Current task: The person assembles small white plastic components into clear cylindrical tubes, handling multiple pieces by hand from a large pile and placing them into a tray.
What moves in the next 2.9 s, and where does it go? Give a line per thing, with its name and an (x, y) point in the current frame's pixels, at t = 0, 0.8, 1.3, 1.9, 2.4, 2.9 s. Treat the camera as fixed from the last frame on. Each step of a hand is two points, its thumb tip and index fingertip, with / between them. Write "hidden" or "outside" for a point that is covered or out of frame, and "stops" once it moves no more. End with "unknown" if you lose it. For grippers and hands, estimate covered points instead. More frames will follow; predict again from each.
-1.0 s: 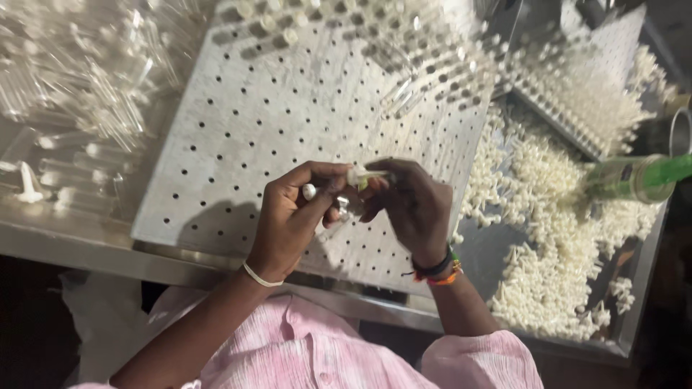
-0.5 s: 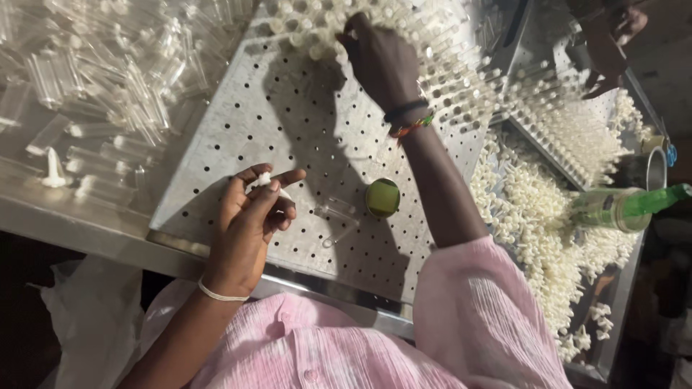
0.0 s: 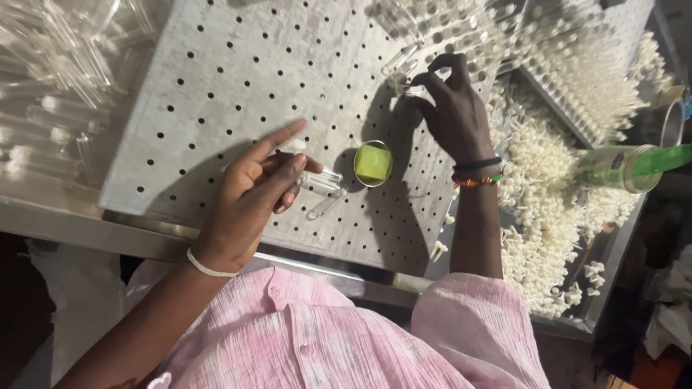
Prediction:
small white plastic plug: (296, 146) (352, 168) (339, 154) (317, 145) (317, 149) hidden
clear cylindrical tube: (417, 84) (417, 173) (371, 144) (362, 147) (333, 149) hidden
left hand: (299, 165)/(306, 131) (332, 175)/(346, 162) (324, 167)/(334, 154) (302, 155)/(311, 141) (303, 160)/(311, 142) (279, 152)/(281, 139)
right hand: (418, 103)/(419, 81) (399, 172)/(411, 158) (371, 153)/(365, 136) (363, 153)/(359, 142) (348, 145)/(342, 128) (327, 2)/outside

